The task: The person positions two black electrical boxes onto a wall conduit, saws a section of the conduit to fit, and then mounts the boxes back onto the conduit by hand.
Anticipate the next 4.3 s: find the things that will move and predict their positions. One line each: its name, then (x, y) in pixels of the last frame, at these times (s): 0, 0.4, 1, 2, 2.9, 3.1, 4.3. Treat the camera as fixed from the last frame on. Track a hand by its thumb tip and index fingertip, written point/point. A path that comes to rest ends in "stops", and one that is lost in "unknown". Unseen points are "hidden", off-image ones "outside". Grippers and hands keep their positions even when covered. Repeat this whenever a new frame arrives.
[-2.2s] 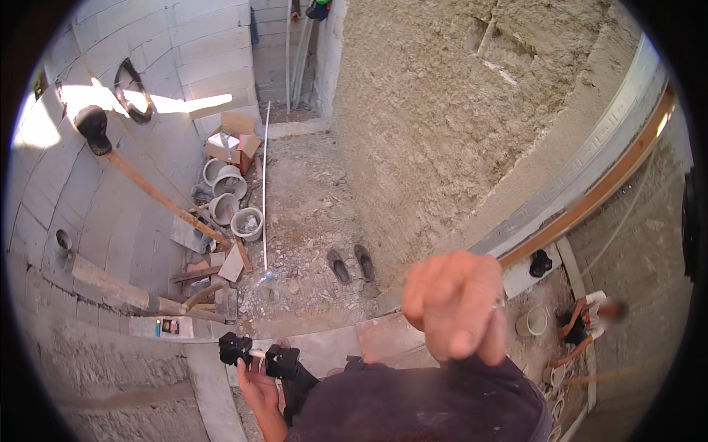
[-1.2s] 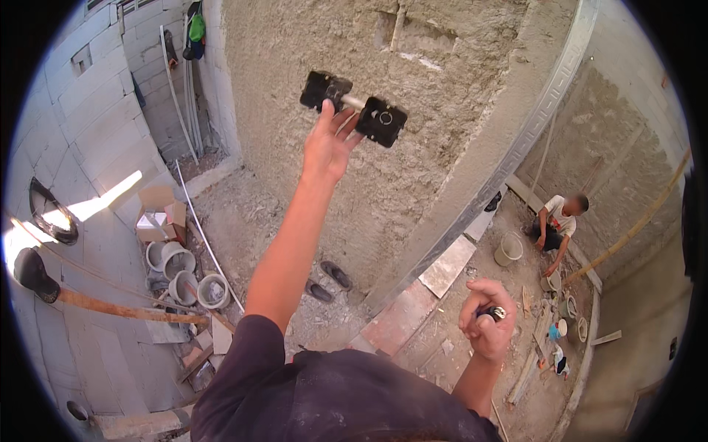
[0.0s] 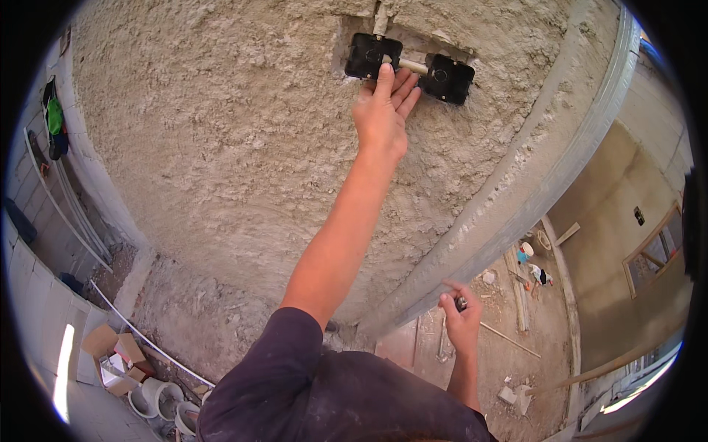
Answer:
pair of black electrical boxes joined by a short pipe: (412, 66) (410, 82) (457, 89) (437, 81) (497, 188) (456, 212) (417, 374)
small dark lighter with metal top: (460, 303) (478, 159) (498, 137) (470, 120) (494, 192) (458, 218) (405, 391)
left hand: (384, 66)/(391, 70) (379, 80)/(391, 84) (367, 72)/(347, 67) (371, 74)/(357, 81) unknown
right hand: (442, 296)/(445, 282) (449, 152)/(486, 93) (480, 133)/(503, 85) (464, 124)/(478, 72) (465, 182)/(490, 134) (432, 203)/(463, 155) (401, 389)/(404, 386)

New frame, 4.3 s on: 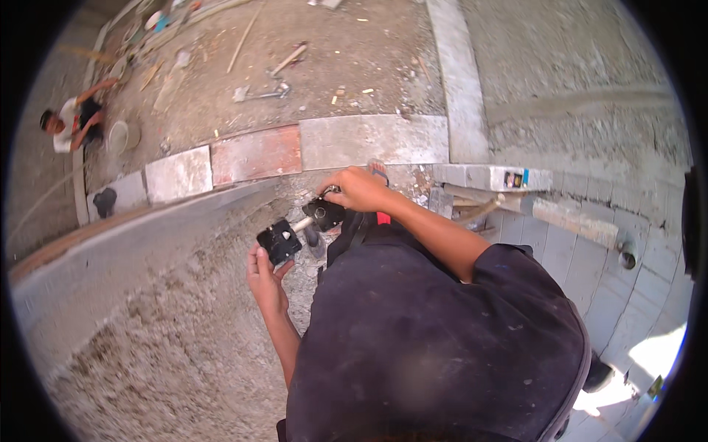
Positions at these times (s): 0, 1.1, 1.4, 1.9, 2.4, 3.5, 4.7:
pair of black electrical boxes joined by a short pipe: (301, 225) (533, 189) stops
small dark lighter with metal top: (331, 190) (500, 212) (522, 216) (493, 183) hidden hidden hidden
left hand: (259, 249)/(262, 241) (303, 194)/(291, 196) (319, 191)/(306, 193) (315, 206)/(303, 208) (343, 231)/(330, 232) (301, 185)/(303, 192) (231, 10)/(235, 28)
right hand: (329, 200)/(324, 190) (516, 208)/(508, 209) (519, 207)/(519, 215) (492, 184)/(499, 181) (487, 176)/(495, 170) (327, 99)/(317, 99) outside

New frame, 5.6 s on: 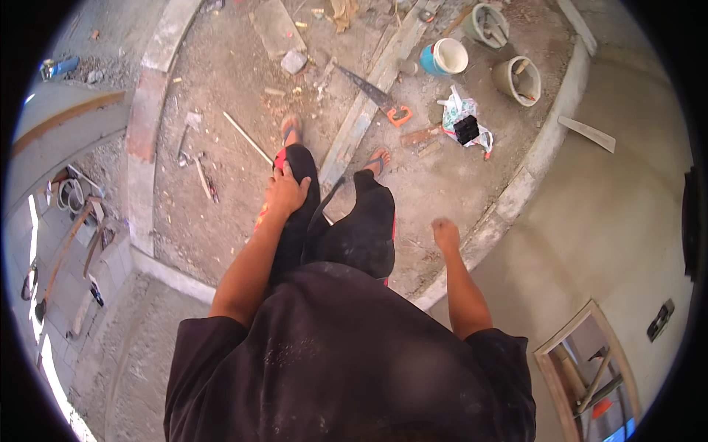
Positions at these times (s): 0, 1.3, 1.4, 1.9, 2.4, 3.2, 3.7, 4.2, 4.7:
hand saw with orange handle: (379, 98) (413, 119) (415, 122) (288, 129) (178, 154) (37, 216) hidden hidden hidden
left hand: (309, 180)/(282, 158) (342, 197)/(322, 176) (337, 200)/(314, 181) (253, 237)/(257, 234) (226, 244)/(236, 241) (134, 244)/(139, 241) unknown
right hand: (434, 222)/(436, 223) (420, 127)/(425, 136) (429, 126)/(430, 138) (415, 126)/(415, 125) (186, 155)/(187, 154) (37, 230)/(30, 222) unknown

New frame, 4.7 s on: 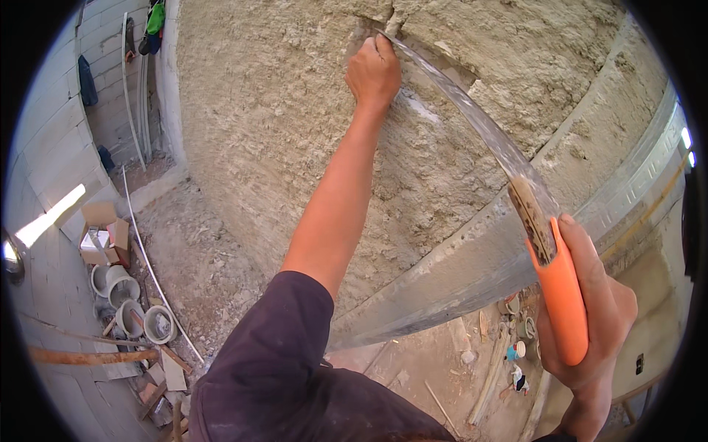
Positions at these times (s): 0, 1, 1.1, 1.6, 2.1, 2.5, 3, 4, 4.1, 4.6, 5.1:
hand saw with orange handle: (529, 207) (578, 159) (566, 161) (564, 165) (558, 169) (552, 161) (562, 179) (562, 155) (520, 132) (549, 145) (556, 179)
left hand: (381, 36)/(382, 49) (382, 38)/(379, 44) (368, 35)/(366, 40) (379, 36)/(381, 48) (371, 38)/(376, 50) (375, 35)/(377, 49) (375, 36)/(377, 50) (375, 34)/(376, 48) (374, 34)/(374, 49) (375, 34)/(374, 51) (383, 32)/(383, 49)
right hand: (564, 295)/(567, 218) (603, 217)/(594, 163) (600, 221)/(588, 168) (611, 262)/(606, 187) (604, 263)/(591, 186) (597, 246)/(578, 177) (609, 267)/(599, 203) (595, 239)/(579, 178) (582, 227)/(562, 168) (598, 228)/(578, 166) (605, 255)/(580, 182)

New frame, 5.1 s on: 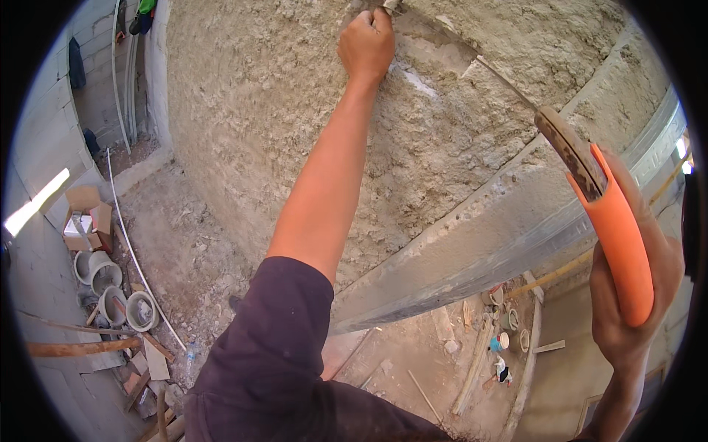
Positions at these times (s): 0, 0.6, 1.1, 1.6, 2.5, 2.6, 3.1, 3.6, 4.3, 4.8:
hand saw with orange handle: (564, 144) (552, 121) (535, 147) (543, 136) (550, 133) (551, 135) (539, 152) (535, 158) (501, 107) (510, 131)
right hand: (615, 229)/(591, 145) (610, 223)/(595, 131) (596, 253)/(583, 149) (594, 241)/(587, 148) (605, 255)/(593, 153) (603, 252)/(593, 151) (589, 259)/(582, 162) (586, 272)/(582, 169) (582, 215)/(551, 115) (576, 239)/(558, 134)

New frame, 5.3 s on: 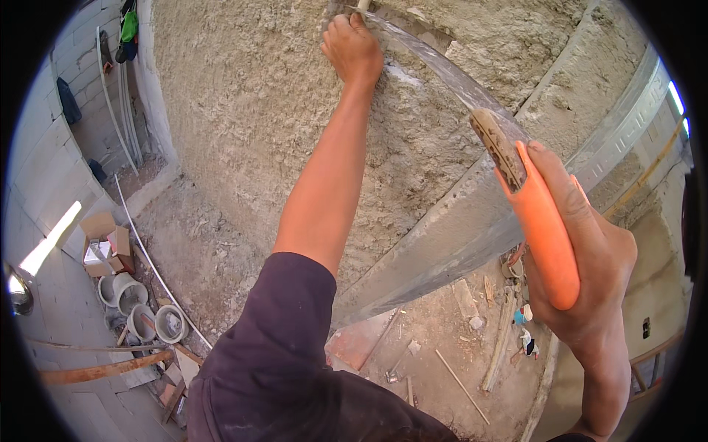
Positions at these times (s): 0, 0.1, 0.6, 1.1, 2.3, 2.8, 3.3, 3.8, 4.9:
hand saw with orange handle: (496, 140) (490, 143) (502, 137) (503, 107) (496, 116) (511, 131) (513, 132) (508, 137) (501, 101)
right hand: (562, 227)/(543, 141) (551, 236)/(533, 148) (570, 227)/(544, 136) (567, 212)/(534, 121) (569, 218)/(544, 131) (572, 215)/(551, 129) (561, 205)/(529, 120) (573, 231)/(547, 140) (569, 220)/(540, 125)

